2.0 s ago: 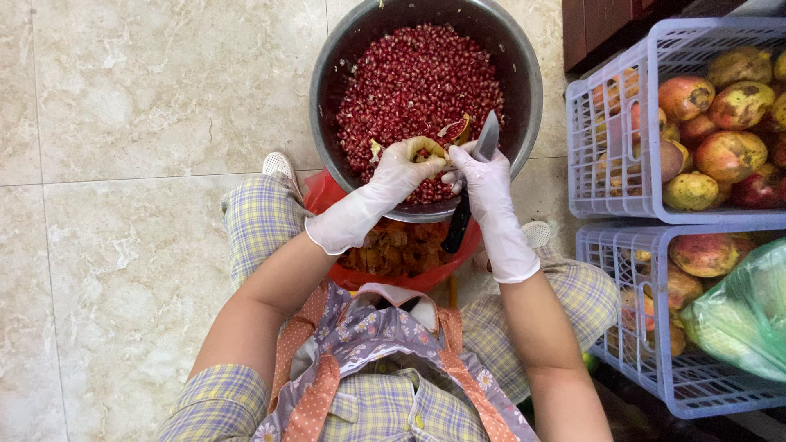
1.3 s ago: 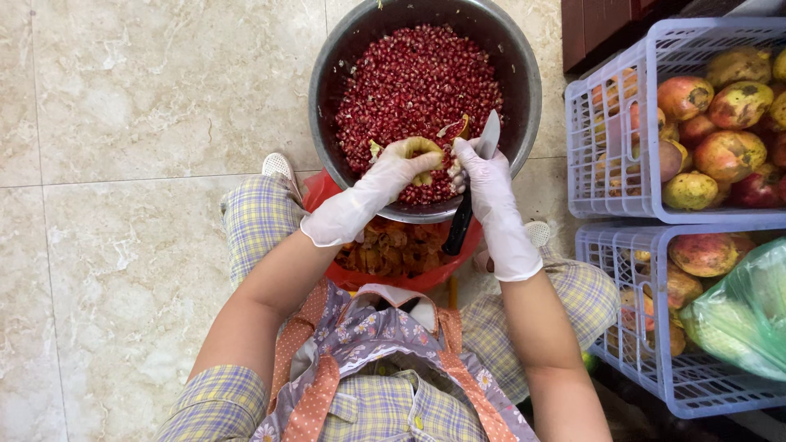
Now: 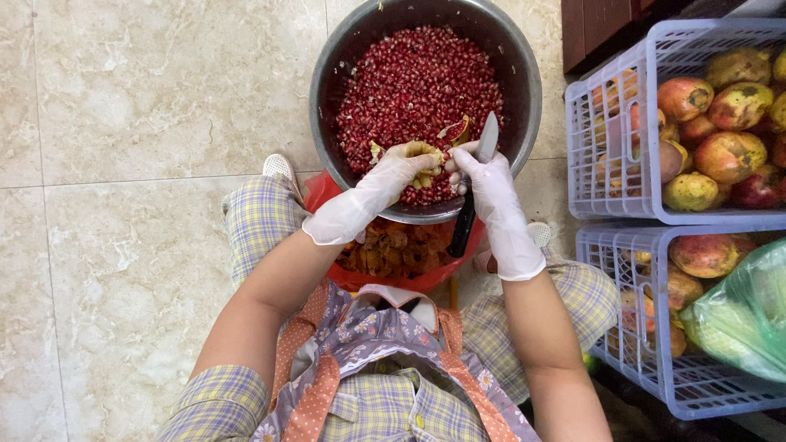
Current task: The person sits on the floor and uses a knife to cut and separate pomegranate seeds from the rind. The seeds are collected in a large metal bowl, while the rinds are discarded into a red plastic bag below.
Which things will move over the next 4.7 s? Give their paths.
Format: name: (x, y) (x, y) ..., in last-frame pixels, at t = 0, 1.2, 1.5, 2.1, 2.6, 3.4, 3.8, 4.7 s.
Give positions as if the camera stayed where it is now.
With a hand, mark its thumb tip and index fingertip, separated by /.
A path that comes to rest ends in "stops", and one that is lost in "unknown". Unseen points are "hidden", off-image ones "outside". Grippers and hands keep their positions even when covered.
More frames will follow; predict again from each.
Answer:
black-handled knife: (474, 183) (453, 165) (466, 170) (475, 178) (501, 178) (537, 176) (531, 181) (523, 184)
pomegranate rind piece: (427, 165) (420, 156) (427, 163) (421, 181) (392, 222) hidden hidden hidden
yellow-skinned pomegranate wedge: (456, 130) (456, 130) (456, 130) (456, 130) (456, 130) (445, 105) (418, 112) (422, 117)
left hand: (434, 158)/(438, 158) (425, 142)/(433, 142) (425, 146)/(433, 145) (425, 165)/(431, 166) (402, 236)/(402, 233) (446, 116)/(439, 100) (454, 175)/(464, 159) (426, 162)/(415, 135)
right hand: (456, 147)/(455, 151) (428, 167)/(435, 157) (443, 152)/(447, 149) (454, 153)/(450, 145) (477, 149)/(482, 139) (525, 141)/(521, 133) (513, 147)/(511, 139) (508, 149)/(502, 156)

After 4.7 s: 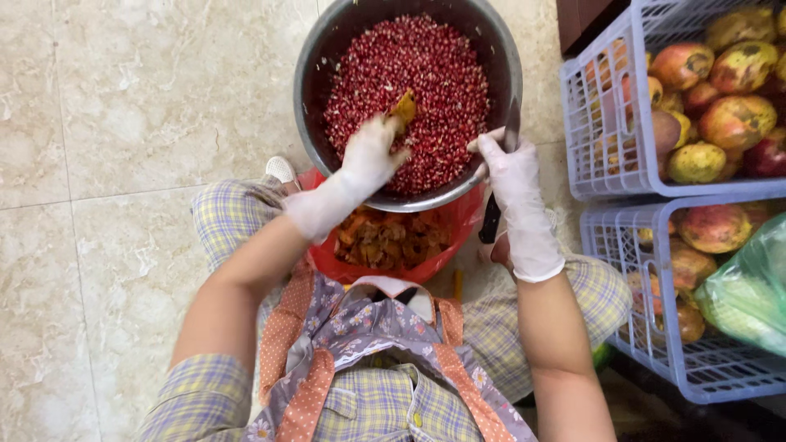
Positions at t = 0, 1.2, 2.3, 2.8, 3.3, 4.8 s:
black-handled knife: (501, 172) (454, 164) (457, 172) (460, 170) (451, 171) (445, 179)
yellow-skinned pomegranate wedge: (402, 112) (407, 133) (418, 131) (420, 125) (437, 120) (437, 120)
small pomegranate fragment: hidden hidden hidden (402, 157) (417, 142) (406, 143)
left hand: (407, 156)/(395, 130) (406, 160)/(406, 109) (403, 165)/(415, 115) (395, 142)/(407, 117) (412, 152)/(416, 128) (419, 156)/(412, 137)
right hand: (483, 137)/(479, 144) (426, 145)/(434, 126) (437, 140)/(440, 138) (440, 137)/(443, 133) (421, 147)/(429, 133) (421, 146)/(424, 140)

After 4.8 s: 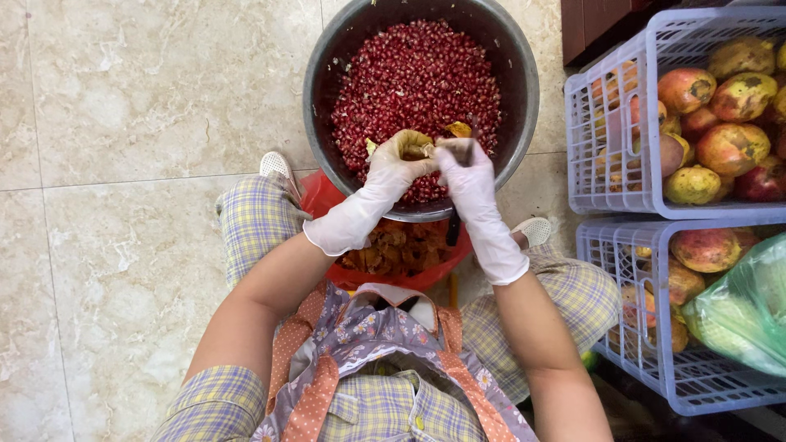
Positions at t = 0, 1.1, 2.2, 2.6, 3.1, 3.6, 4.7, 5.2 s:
black-handled knife: (462, 188) (464, 180) (465, 177) (466, 187) hidden hidden (491, 263) (520, 219)
small pomegranate fragment: (424, 150) (430, 160) (426, 150) (429, 159) (417, 158) (410, 151) (397, 214) hidden
left hand: (436, 163)/(429, 144) (430, 153)/(433, 148) (432, 159)/(436, 137) (433, 165)/(441, 143) (411, 177)/(423, 169) (410, 164)/(417, 163) (407, 209)/(407, 204) (447, 151)/(468, 122)
right hand: (439, 154)/(442, 148) (441, 152)/(445, 151) (437, 154)/(440, 149) (437, 156)/(440, 155) (414, 235)/(410, 221) (431, 226)/(425, 216) (438, 222)/(437, 213) (492, 192)/(489, 184)

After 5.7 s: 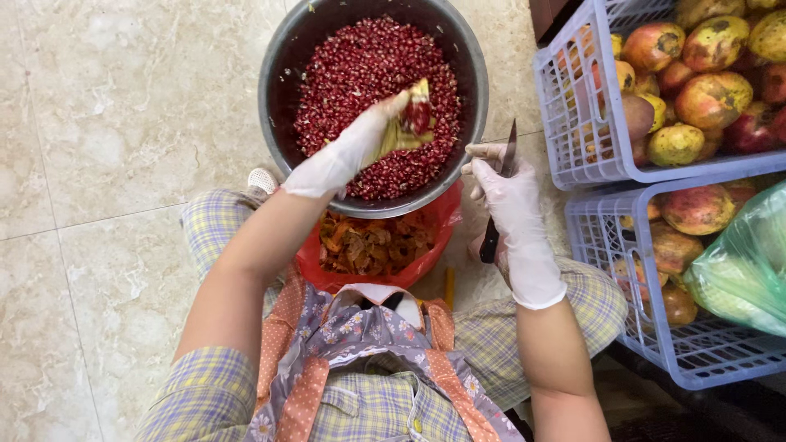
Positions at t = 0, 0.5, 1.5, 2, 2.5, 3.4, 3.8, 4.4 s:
black-handled knife: (500, 193) (434, 170) (433, 173) (432, 172) (427, 174) (435, 170) (433, 179) (425, 169)
yellow-skinned pomegranate wedge: (418, 108) (407, 142) (401, 149) (399, 148) (398, 145) (394, 148) (390, 150) (383, 155)
left hand: (406, 94)/(422, 101) (409, 167)/(408, 145) (400, 168)/(402, 148) (396, 165)/(401, 147) (392, 161)/(398, 146) (384, 160)/(398, 144) (381, 164)/(397, 149) (370, 161)/(384, 154)
right hand: (476, 162)/(474, 150) (403, 154)/(420, 139) (418, 136)/(417, 136) (411, 138)/(413, 135) (390, 161)/(404, 135) (409, 148)/(410, 133) (402, 153)/(402, 135) (392, 147)/(393, 137)

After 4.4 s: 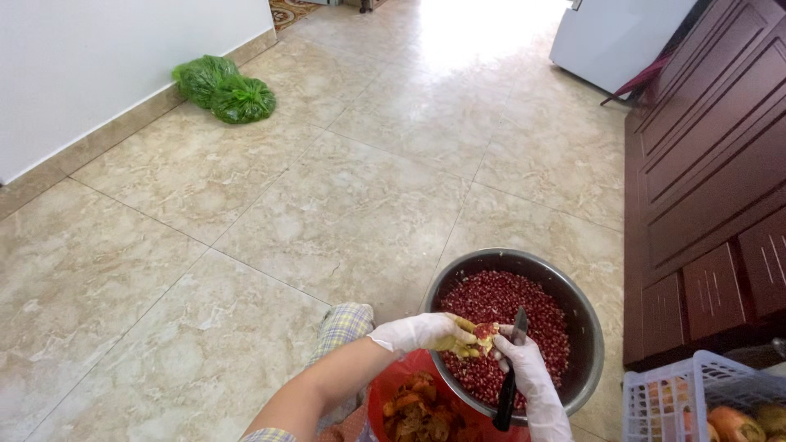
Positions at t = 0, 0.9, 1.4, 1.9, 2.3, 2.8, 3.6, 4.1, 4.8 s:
left hand: (471, 334)/(481, 336) (472, 334)/(485, 333) (474, 340)/(486, 337) (479, 349)/(492, 344) (482, 350)/(490, 336) (485, 354)/(491, 341) (480, 354)/(492, 341) (480, 353)/(489, 340) (492, 331)/(497, 335)
right hand: (495, 335)/(496, 329) (500, 336)/(501, 329) (500, 350)/(503, 337) (510, 340)/(506, 338) (493, 341)/(508, 332) (495, 343)/(503, 332) (510, 340)/(511, 339) (504, 344)/(510, 338) (495, 342)/(503, 333)

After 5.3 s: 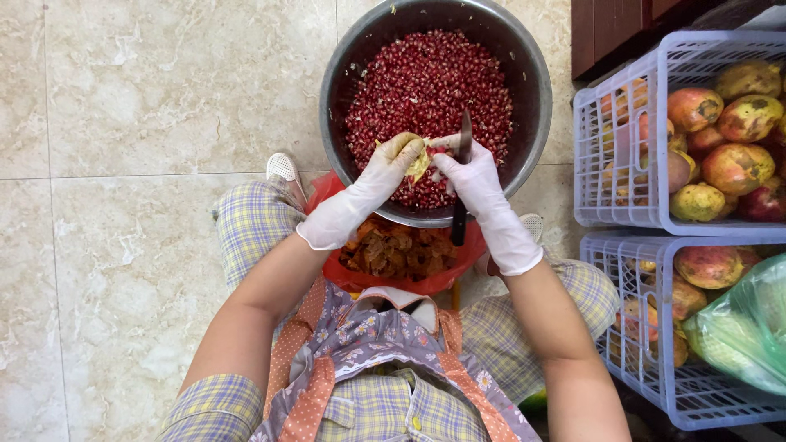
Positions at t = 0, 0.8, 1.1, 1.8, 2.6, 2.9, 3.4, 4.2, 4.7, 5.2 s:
black-handled knife: (462, 178) (461, 180) (466, 180) (458, 186) (488, 177) (494, 179) (474, 187) (472, 192) (468, 184) (467, 185)
yellow-skinned pomegranate wedge: (419, 160) (428, 157) (417, 148) (410, 141) hidden hidden hidden hidden hidden hidden
pomegranate chunk with pale pith: (378, 145) (378, 145) (378, 145) (378, 145) (378, 145) (402, 156) (447, 156) (441, 159) (427, 156) (418, 163)
left hand: (418, 145)/(425, 146) (422, 150)/(428, 147) (409, 133)/(416, 135) (403, 124)/(411, 132) (400, 190)/(382, 160) (398, 188)/(394, 147) (433, 192)/(442, 138) (429, 187)/(442, 147) (431, 162)/(435, 148) (424, 155)/(430, 154)
right hand: (435, 157)/(434, 149) (442, 159)/(445, 148) (443, 153)/(449, 123) (433, 158)/(432, 157) (468, 161)/(467, 143) (472, 155)/(472, 139) (454, 147)/(454, 148) (462, 151)/(452, 155) (441, 147)/(455, 152) (445, 148)/(447, 153)

